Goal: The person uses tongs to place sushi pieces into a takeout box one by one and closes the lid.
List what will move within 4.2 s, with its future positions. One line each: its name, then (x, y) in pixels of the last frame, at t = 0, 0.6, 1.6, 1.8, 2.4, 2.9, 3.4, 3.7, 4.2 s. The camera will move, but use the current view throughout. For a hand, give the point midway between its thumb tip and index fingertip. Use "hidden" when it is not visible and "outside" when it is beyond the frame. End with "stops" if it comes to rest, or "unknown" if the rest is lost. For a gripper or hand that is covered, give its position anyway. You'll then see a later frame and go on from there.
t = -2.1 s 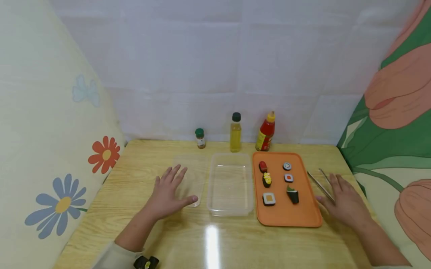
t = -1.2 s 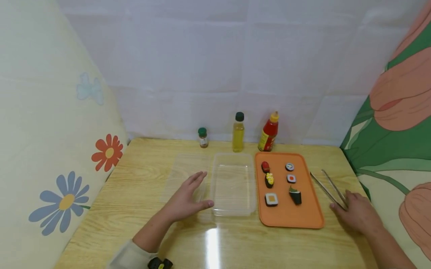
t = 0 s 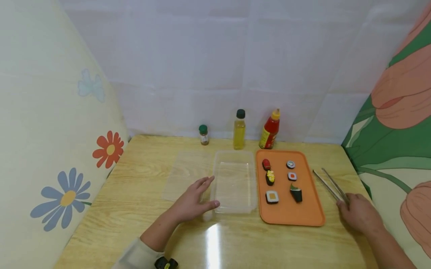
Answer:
metal tongs: (332, 187) (332, 181) (322, 181) (319, 179) (311, 189) (303, 200) (301, 206) stops
right hand: (327, 196) (327, 191) (317, 189) (315, 190) (306, 199) (301, 209) (298, 213) stops

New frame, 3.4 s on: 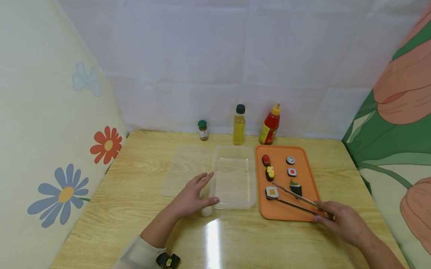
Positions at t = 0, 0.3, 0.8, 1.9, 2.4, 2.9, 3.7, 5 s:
metal tongs: (300, 203) (300, 203) (300, 203) (301, 197) (300, 189) (295, 180) (273, 169) (254, 162)
square sushi roll with orange center: (272, 193) (272, 193) (272, 192) (272, 187) (271, 178) (264, 171) (247, 163) (229, 159)
right hand: (297, 210) (297, 210) (298, 209) (300, 205) (300, 197) (294, 187) (274, 177) (252, 164)

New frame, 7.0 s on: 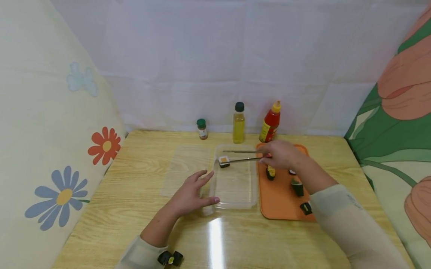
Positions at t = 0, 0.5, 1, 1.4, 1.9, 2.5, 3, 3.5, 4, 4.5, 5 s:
metal tongs: (247, 155) (254, 157) (266, 164) (274, 166) (284, 168) (295, 175) (298, 179) (296, 181) (296, 181) (298, 179) (299, 174)
right hand: (243, 158) (253, 160) (265, 166) (272, 170) (283, 174) (292, 181) (295, 184) (292, 187) (293, 187) (296, 185) (298, 181)

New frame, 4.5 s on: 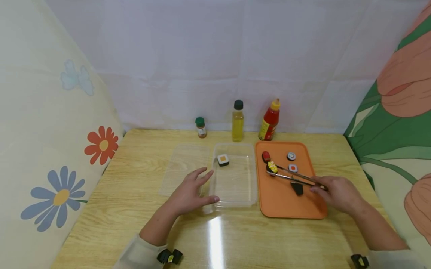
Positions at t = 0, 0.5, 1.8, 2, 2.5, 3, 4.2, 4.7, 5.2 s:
metal tongs: (298, 177) (298, 173) (283, 162) (279, 162) (268, 162) (259, 164) (244, 166) stops
yellow-topped gunkan sushi: (271, 168) (271, 163) (255, 153) (251, 154) (241, 157) (232, 161) (222, 169) stops
right hand: (295, 184) (298, 180) (282, 169) (278, 168) (268, 167) (258, 167) (243, 166) stops

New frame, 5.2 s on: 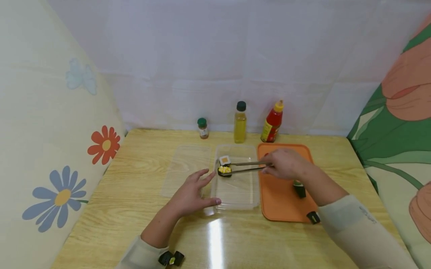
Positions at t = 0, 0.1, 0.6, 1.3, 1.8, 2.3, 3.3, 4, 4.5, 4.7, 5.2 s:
metal tongs: (248, 167) (248, 167) (255, 166) (265, 168) (273, 167) (280, 165) (291, 164) stops
right hand: (245, 168) (246, 168) (253, 169) (263, 170) (272, 172) (280, 171) (289, 171) (290, 173) stops

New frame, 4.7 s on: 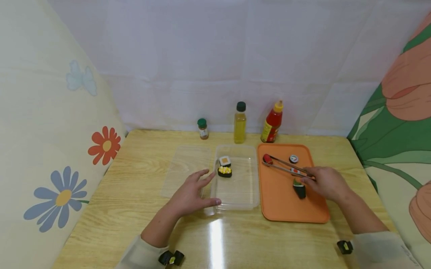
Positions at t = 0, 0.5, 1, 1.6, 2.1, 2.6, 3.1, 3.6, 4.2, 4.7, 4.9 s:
metal tongs: (289, 167) (290, 167) (291, 166) (292, 164) (289, 162) (280, 164) (267, 168) (259, 174) (248, 181) (244, 184) (244, 184)
red-topped gunkan sushi: (267, 159) (269, 159) (268, 159) (268, 158) (263, 155) (254, 160) (242, 166) (234, 174) (226, 184) (223, 187) (223, 187)
right hand: (286, 175) (288, 176) (290, 174) (292, 172) (290, 169) (280, 170) (269, 173) (258, 176) (248, 180) (244, 183) (244, 184)

